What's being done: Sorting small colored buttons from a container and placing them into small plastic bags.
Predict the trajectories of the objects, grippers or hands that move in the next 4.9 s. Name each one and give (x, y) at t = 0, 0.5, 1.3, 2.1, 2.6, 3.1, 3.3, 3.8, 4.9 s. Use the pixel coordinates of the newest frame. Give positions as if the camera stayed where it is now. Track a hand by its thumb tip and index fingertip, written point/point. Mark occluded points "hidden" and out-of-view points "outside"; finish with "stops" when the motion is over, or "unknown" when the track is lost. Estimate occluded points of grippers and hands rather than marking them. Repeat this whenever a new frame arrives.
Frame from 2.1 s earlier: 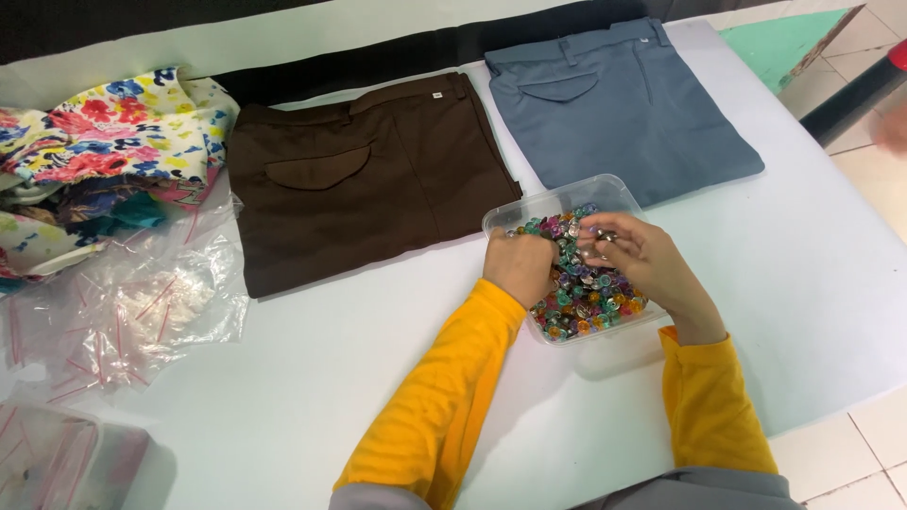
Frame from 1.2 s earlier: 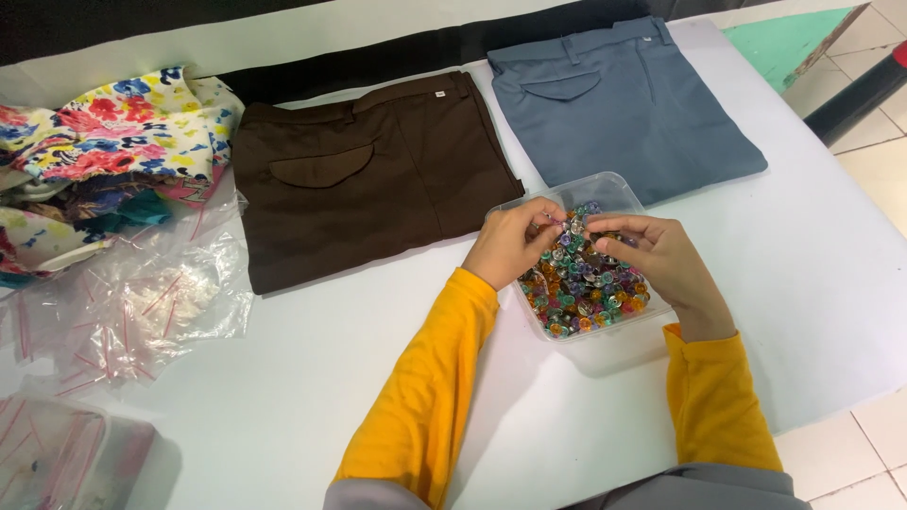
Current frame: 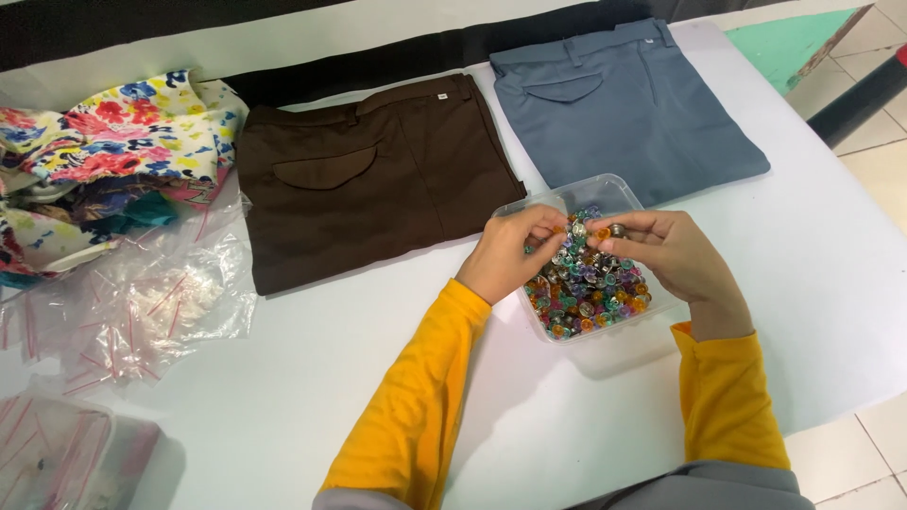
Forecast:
orange button: (540, 232) (503, 256) (383, 305) (393, 307) stops
orange button: (602, 234) (555, 248) (417, 297) (427, 298) stops
left hand: (562, 239)/(566, 222) (493, 272)/(507, 258) (375, 319)/(382, 305) (374, 318)/(376, 293) (541, 290)/(544, 288) (547, 284)/(545, 277) (542, 273)/(539, 268) (552, 242)/(561, 220) (568, 245)/(563, 230)
right hand: (598, 244)/(592, 227) (557, 256)/(537, 242) (412, 307)/(404, 297) (407, 320)/(399, 292) (574, 290)/(560, 285) (539, 305)/(552, 270) (551, 285)/(547, 261) (582, 249)/(561, 227) (585, 226)/(569, 229)

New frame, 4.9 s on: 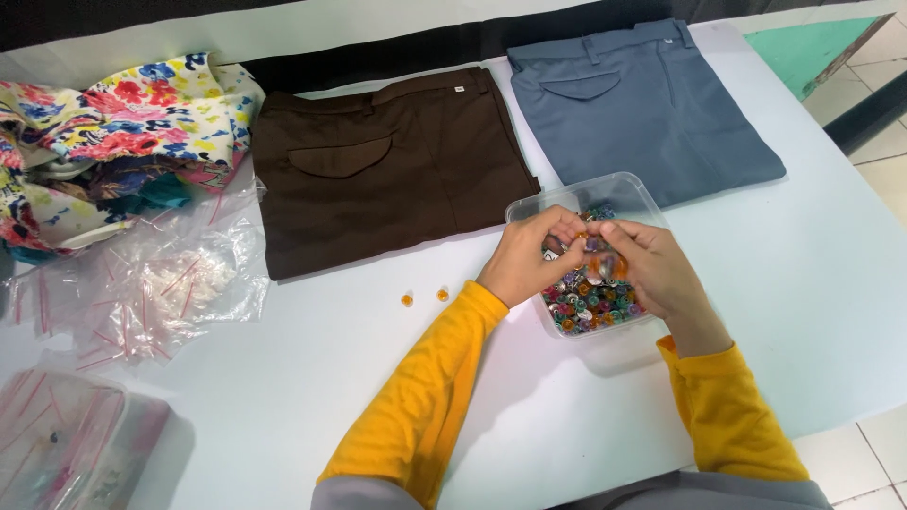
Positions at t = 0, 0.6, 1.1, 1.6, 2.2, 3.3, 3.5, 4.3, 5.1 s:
orange button: (581, 235) (463, 266) (331, 312) (336, 309) stops
orange button: (595, 228) (481, 272) (385, 308) (371, 302) stops
left hand: (585, 244)/(581, 229) (461, 281)/(468, 267) (326, 327)/(326, 307) (324, 324)/(328, 306) (325, 318)/(328, 303) (405, 310)/(406, 291) (550, 308)/(564, 295) (557, 274)/(557, 276) (563, 245)/(578, 218)
right hand: (603, 226)/(585, 228) (537, 270)/(534, 240) (376, 318)/(375, 309) (360, 313)/(361, 299) (389, 302)/(388, 291) (462, 333)/(454, 304) (571, 302)/(562, 285) (573, 287)/(577, 277) (605, 246)/(576, 215)

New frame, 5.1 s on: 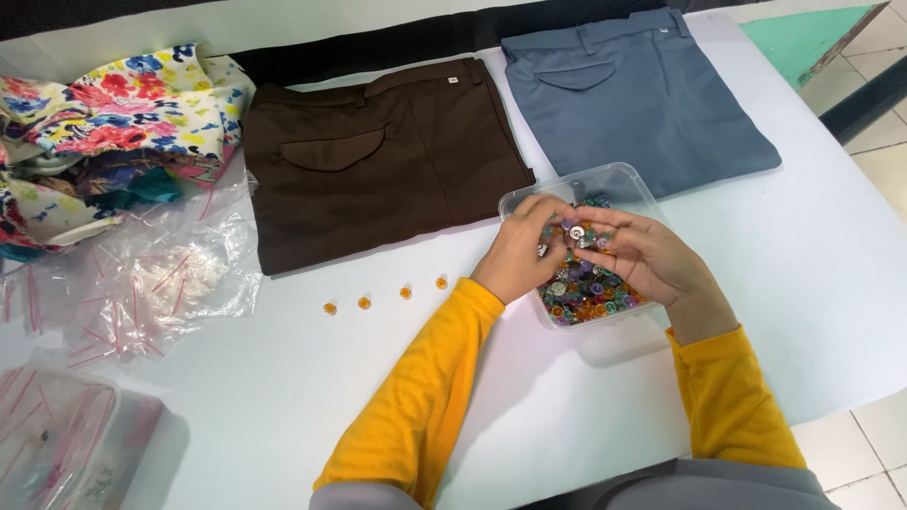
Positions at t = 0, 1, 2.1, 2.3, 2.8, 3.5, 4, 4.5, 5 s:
orange button: hidden (597, 250) (439, 289) hidden hidden hidden (416, 320) stops
orange button: hidden (611, 243) (506, 286) (446, 327) (450, 305) stops
left hand: (561, 243)/(576, 216) (594, 263)/(602, 238) (438, 300)/(439, 283) (399, 330)/(393, 311) (412, 330)/(411, 313) (440, 315)/(438, 292) (582, 295)/(584, 289) (580, 272)/(576, 269) (569, 245)/(579, 225)
right hand: (603, 244)/(574, 212) (608, 231)/(574, 211) (502, 293)/(510, 276) (433, 339)/(431, 330) (436, 315)/(437, 303) (515, 300)/(509, 283) (592, 318)/(600, 308) (581, 297)/(581, 281) (621, 246)/(598, 221)

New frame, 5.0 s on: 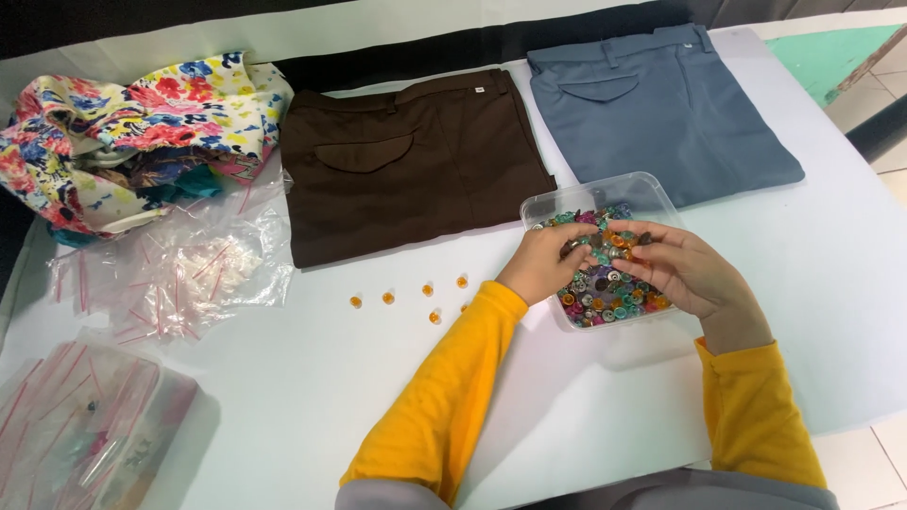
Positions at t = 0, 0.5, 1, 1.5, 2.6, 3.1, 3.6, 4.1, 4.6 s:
orange button: hidden hidden (615, 248) hidden (392, 326) stops
left hand: (586, 249)/(596, 231) (603, 257)/(614, 240) (600, 254)/(611, 238) (587, 232)/(599, 222) (343, 330)/(348, 323) (353, 336)/(355, 327) (349, 341)/(354, 322) (356, 341)/(353, 315) (437, 295)/(442, 269)
right hand: (637, 252)/(615, 228) (629, 259)/(606, 232) (628, 242)/(610, 230) (607, 243)/(612, 236) (387, 336)/(380, 325) (386, 338)/(380, 324) (393, 335)/(385, 321) (399, 333)/(385, 311) (588, 296)/(568, 270)

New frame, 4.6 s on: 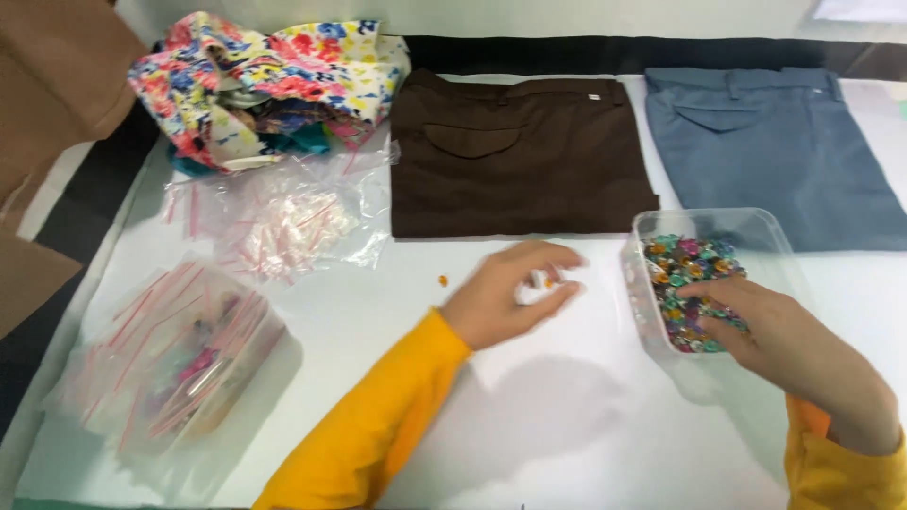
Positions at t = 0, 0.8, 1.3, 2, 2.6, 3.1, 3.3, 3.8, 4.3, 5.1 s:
orange button: hidden hidden hidden hidden hidden hidden hidden hidden (671, 277) (395, 315)
orange button: hidden hidden hidden hidden hidden (739, 269) (741, 269) (762, 267) (612, 272) (418, 279)
left hand: (572, 290)/(580, 266) (678, 319)/(676, 310) (697, 265)/(707, 255) (716, 278)/(725, 262) (704, 270)/(728, 267) (735, 299)/(730, 286) (735, 298)/(733, 290) (713, 278)/(720, 267) (659, 290)/(676, 268) (403, 319)/(399, 309)
right hand: (701, 324)/(679, 294) (690, 344)/(686, 327) (740, 285)/(713, 265) (751, 289)/(719, 260) (748, 270)/(730, 263) (746, 265)/(731, 263) (747, 267)/(735, 265) (775, 261)/(754, 269) (707, 272)/(695, 264) (419, 290)/(415, 279)

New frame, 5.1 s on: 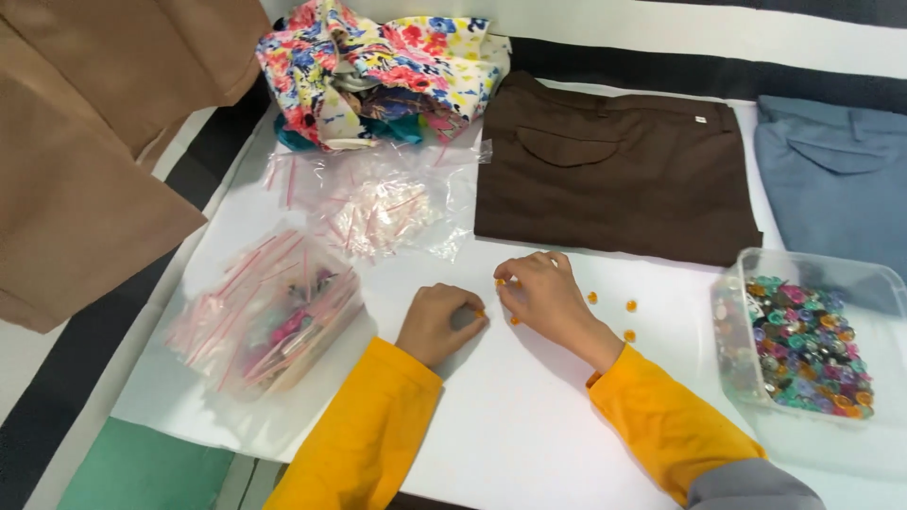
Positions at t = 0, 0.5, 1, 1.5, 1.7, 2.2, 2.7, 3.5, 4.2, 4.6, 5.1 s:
small clear zip bag: hidden (437, 243) (437, 243) (432, 253) (450, 249) (518, 218) (518, 244) (539, 289) (545, 277) (561, 268) (561, 273)
left hand: (483, 317)/(480, 307) (486, 316)/(485, 304) (411, 289)/(409, 272) (415, 282)/(413, 248) (433, 277)/(436, 243) (507, 222)/(503, 222) (513, 251)/(504, 246) (556, 315)/(559, 267) (553, 297)/(552, 252) (552, 297)/(550, 265) (536, 289)/(535, 278)
right hand: (502, 291)/(499, 280) (492, 289)/(485, 275) (430, 284)/(421, 265) (435, 277)/(430, 256) (454, 272)/(447, 255) (544, 258)/(583, 227) (560, 254)/(549, 259) (579, 284)/(576, 276) (559, 290)/(552, 287) (609, 260)/(591, 266) (589, 274)/(592, 268)

